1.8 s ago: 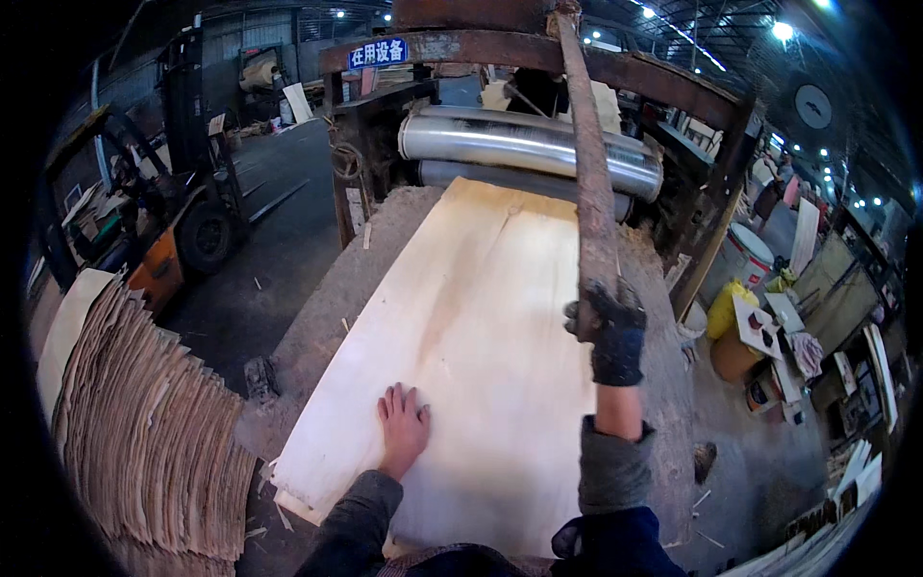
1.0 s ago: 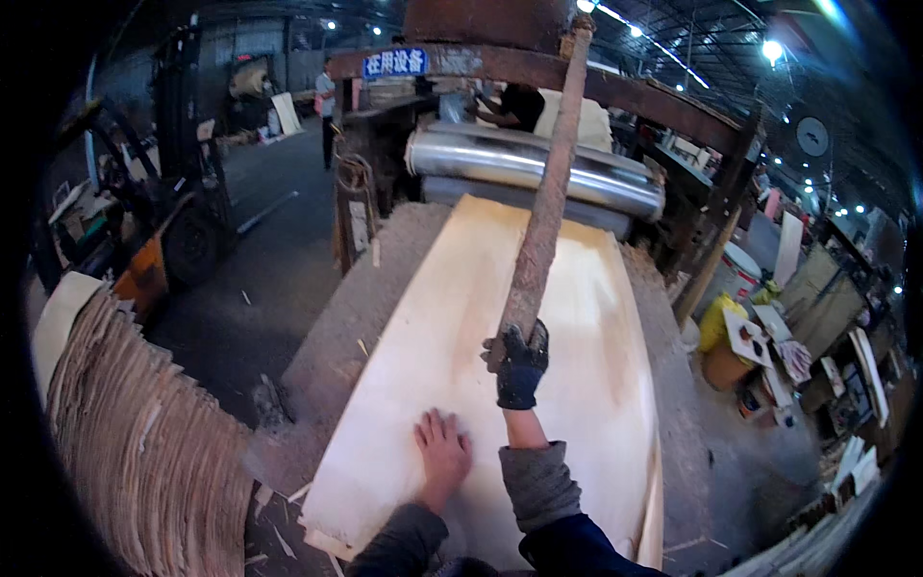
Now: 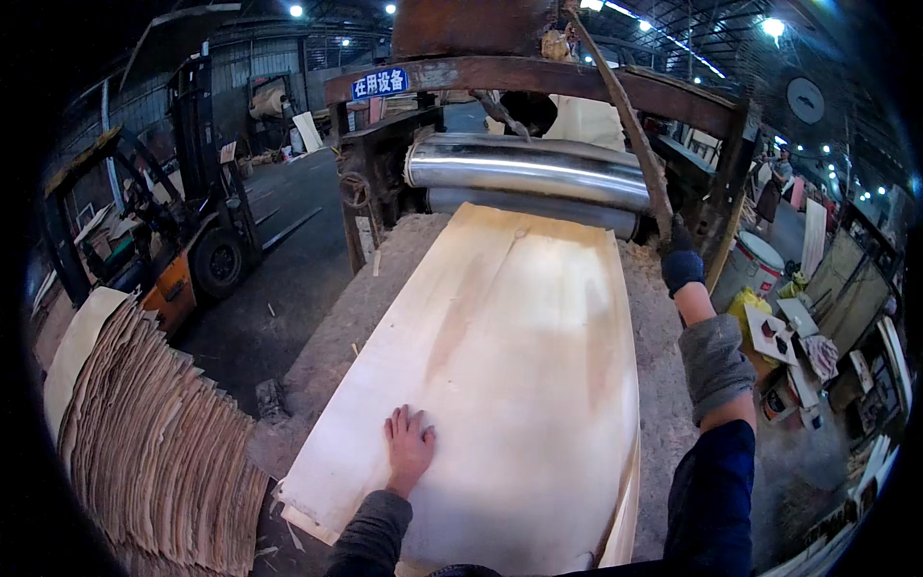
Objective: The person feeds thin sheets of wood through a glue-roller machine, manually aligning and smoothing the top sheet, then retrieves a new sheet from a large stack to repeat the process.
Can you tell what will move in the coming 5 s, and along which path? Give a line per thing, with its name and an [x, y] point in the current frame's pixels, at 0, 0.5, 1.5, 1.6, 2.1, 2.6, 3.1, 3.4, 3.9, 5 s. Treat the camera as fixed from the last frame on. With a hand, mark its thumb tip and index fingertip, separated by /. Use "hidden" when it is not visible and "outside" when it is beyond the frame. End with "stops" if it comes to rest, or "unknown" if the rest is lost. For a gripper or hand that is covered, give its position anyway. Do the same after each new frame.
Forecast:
long wooden pole: [635, 127] [646, 109] [633, 132] [648, 123] [645, 128] [652, 127] [652, 128] [645, 131] [644, 129] [636, 158]
right hand: [672, 244]/[678, 215] [697, 212]/[699, 183] [644, 229]/[653, 219] [654, 214]/[662, 205] [676, 220]/[682, 207] [690, 229]/[684, 211] [689, 224]/[689, 210] [680, 219]/[673, 216] [672, 205]/[667, 201] [657, 262]/[647, 258]

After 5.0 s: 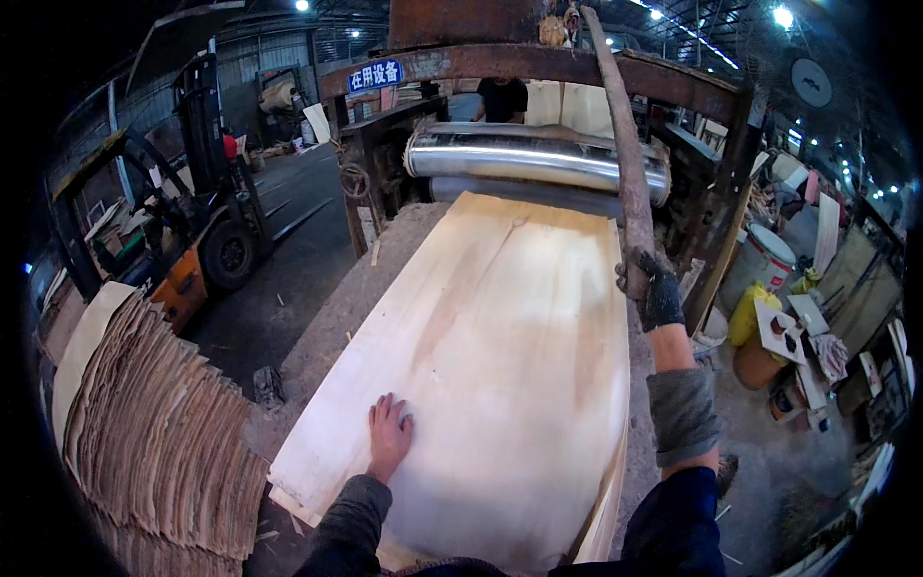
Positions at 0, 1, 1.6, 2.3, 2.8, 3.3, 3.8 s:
long wooden pole: [629, 144] [734, 266] [666, 459] [644, 430] stops
pale veneer sheet with brown streak: [490, 346] [490, 346] [490, 346] [489, 364] [471, 370] [477, 348] [501, 276]
left hand: [408, 419]/[401, 403] [408, 412]/[403, 397] [407, 417]/[404, 401] [318, 439]/[311, 421] [290, 429]/[300, 406] [292, 425]/[297, 404] [321, 461]/[312, 435]
right hand: [643, 251]/[633, 247] [686, 536]/[682, 526] outside outside outside/[414, 572] [474, 543]/[468, 545] [486, 405]/[482, 396]

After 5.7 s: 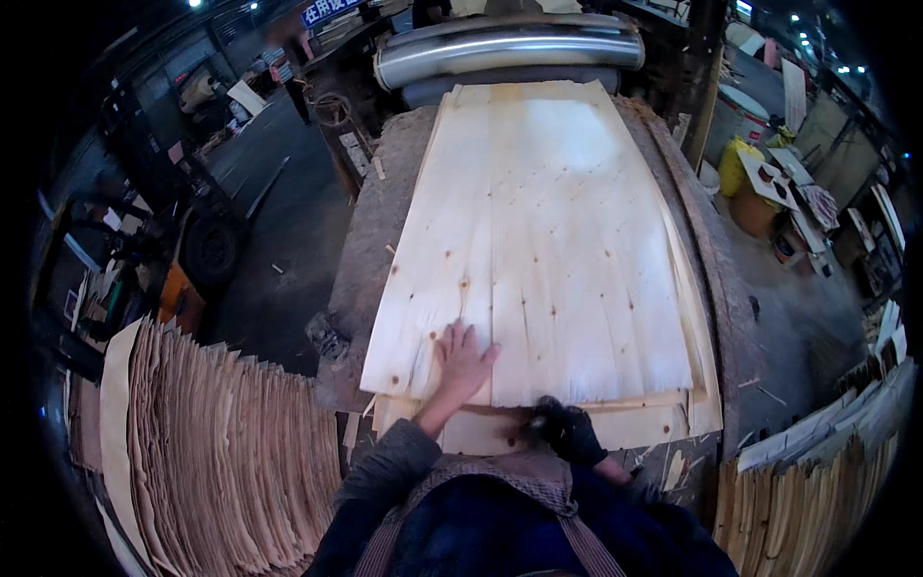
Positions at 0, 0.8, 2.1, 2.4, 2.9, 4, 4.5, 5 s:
knotty veneer sheet: [526, 224] [534, 195] hidden hidden hidden hidden hidden hidden
knotty veneer sheet: hidden [510, 383] [522, 222] [528, 183] [517, 126] hidden hidden hidden
knotty veneer sheet: hidden hidden [516, 423] [516, 423] [536, 277] [534, 203] [529, 146] [505, 104]
rippled knotty veneer sheet: hidden hidden hidden hidden hidden [529, 408] [529, 408] [529, 267]
left hand: [488, 354]/[470, 329] [421, 330]/[407, 307] [386, 365]/[375, 344] [413, 385]/[385, 361] [397, 382]/[391, 354] [399, 369]/[385, 359] [410, 387]/[391, 366] [398, 372]/[393, 339]
right hand: [542, 423]/[539, 405] [571, 328]/[560, 324] [580, 389]/[571, 393] [571, 315]/[563, 322] [544, 371]/[529, 362] [581, 359]/[569, 356] [558, 281]/[546, 272] [564, 438]/[548, 433]

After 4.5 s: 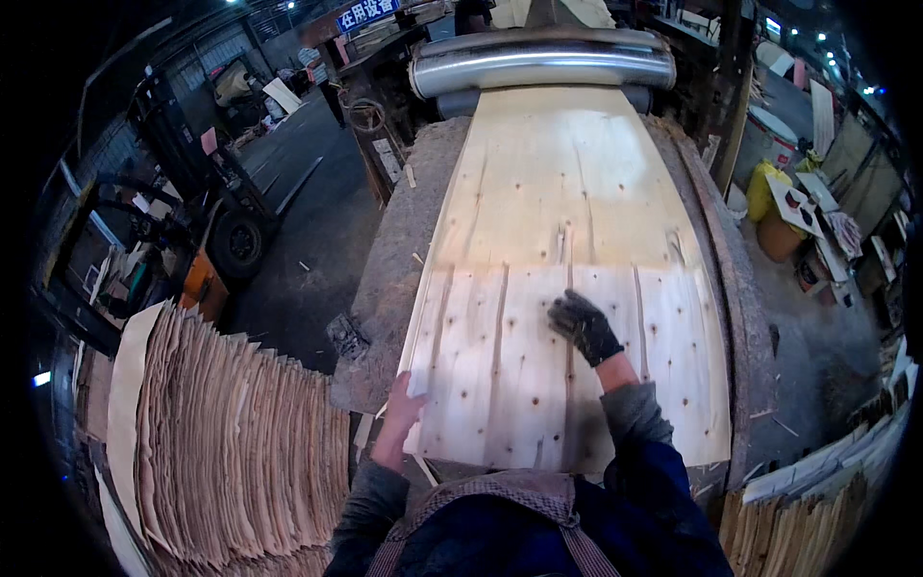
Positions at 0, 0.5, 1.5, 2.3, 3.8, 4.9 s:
knotty veneer sheet: [555, 166] [533, 123] hidden hidden hidden hidden
rippled knotty veneer sheet: [555, 346] [547, 287] [547, 203] [526, 113] hidden hidden
knotty veneer sheet: hidden hidden [551, 367] [553, 284] [554, 157] hidden
knotty veneer sheet: hidden hidden hidden hidden [558, 308] [549, 229]
left hand: [425, 395]/[408, 372] [413, 380]/[411, 347] [420, 397]/[408, 378] [433, 390]/[423, 368] [427, 383]/[421, 358] [423, 393]/[401, 369]
right hand: [578, 301]/[567, 292] [570, 457]/[555, 450] [593, 312]/[584, 301] [595, 472]/[583, 470] [571, 369]/[556, 360] [604, 363]/[591, 366]

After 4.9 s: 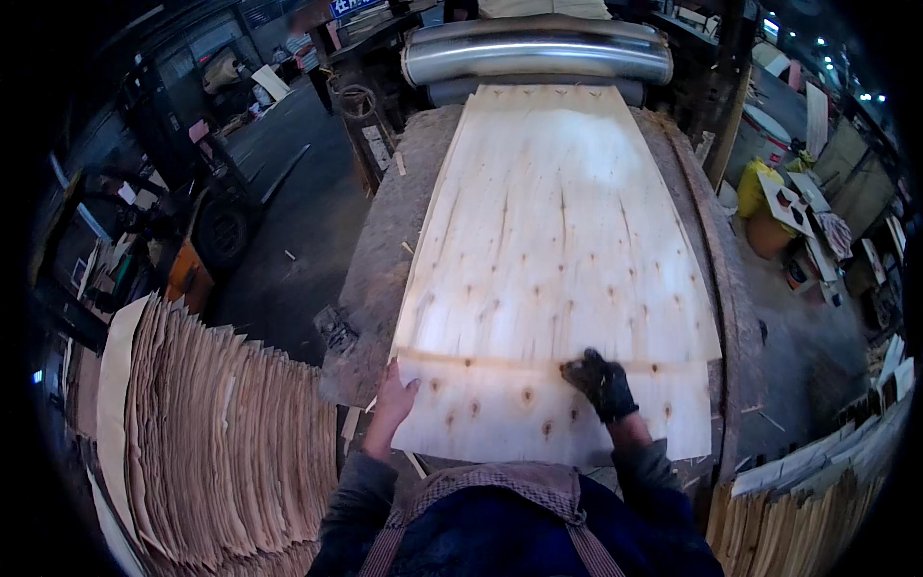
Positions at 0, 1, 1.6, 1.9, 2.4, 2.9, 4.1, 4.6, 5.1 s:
knotty veneer sheet: [551, 216] [531, 109] hidden hidden hidden hidden hidden hidden hidden
knotty veneer sheet: [541, 407] [536, 283] [541, 214] [544, 183] [537, 134] [537, 134] hidden hidden hidden
knotty veneer sheet with notched edge: hidden hidden [531, 414] [531, 414] [539, 288] [528, 272] [539, 235] [531, 197] [507, 130]
left hand: [414, 383]/[391, 358] [398, 370]/[403, 329] [412, 382]/[394, 356] [408, 387]/[395, 358] [401, 372]/[401, 337] [375, 361]/[371, 325] [375, 349]/[400, 344] [431, 381]/[416, 356] [429, 377]/[403, 352]
right hand: [599, 355]/[585, 357] [580, 469]/[569, 460] [592, 362]/[580, 365] [588, 309]/[579, 302] [562, 438]/[543, 432] [592, 464]/[582, 456] [586, 385]/[582, 381] [583, 322]/[581, 319] [566, 350]/[555, 342]

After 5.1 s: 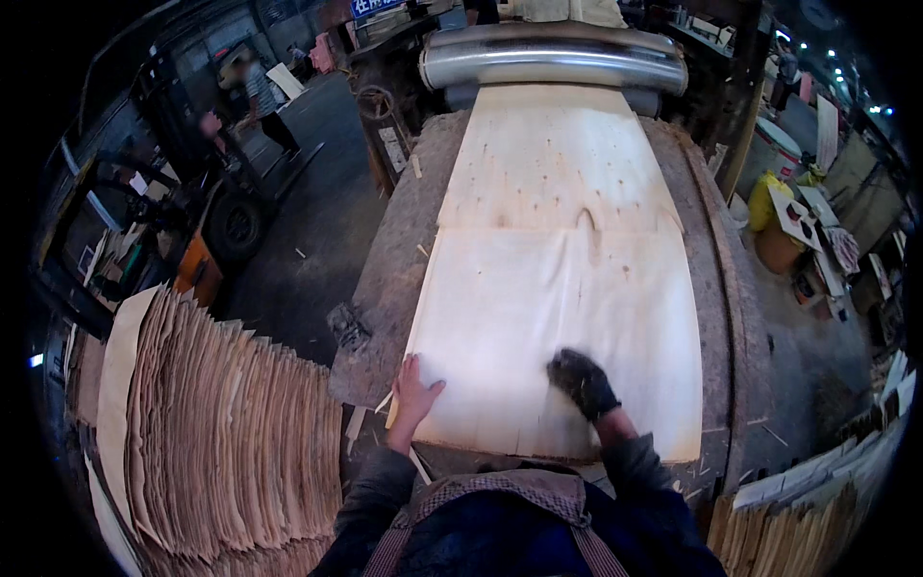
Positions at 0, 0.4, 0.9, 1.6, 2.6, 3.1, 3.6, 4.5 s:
pale veneer sheet with oval knot: [551, 310] [553, 280] [546, 264] [567, 171] [545, 93] hidden hidden hidden
pale veneer sheet with oval knot: hidden hidden hidden [553, 345] [550, 277] [552, 258] [558, 187] [533, 106]
pale veneer sheet with oval knot: hidden hidden hidden hidden hidden [542, 441] [542, 441] [533, 287]
left hand: [439, 381]/[414, 356] [412, 361]/[409, 335] [391, 354]/[388, 327] [418, 379]/[411, 358] [401, 380]/[398, 363] [420, 368]/[417, 346] [422, 383]/[400, 361] [386, 363]/[386, 331]
right hand: [576, 358]/[566, 349] [563, 457]/[551, 450] [580, 459]/[584, 455] [596, 324]/[589, 308] [588, 477]/[585, 464] [616, 441]/[611, 433] [584, 314]/[583, 302] [577, 475]/[571, 463]

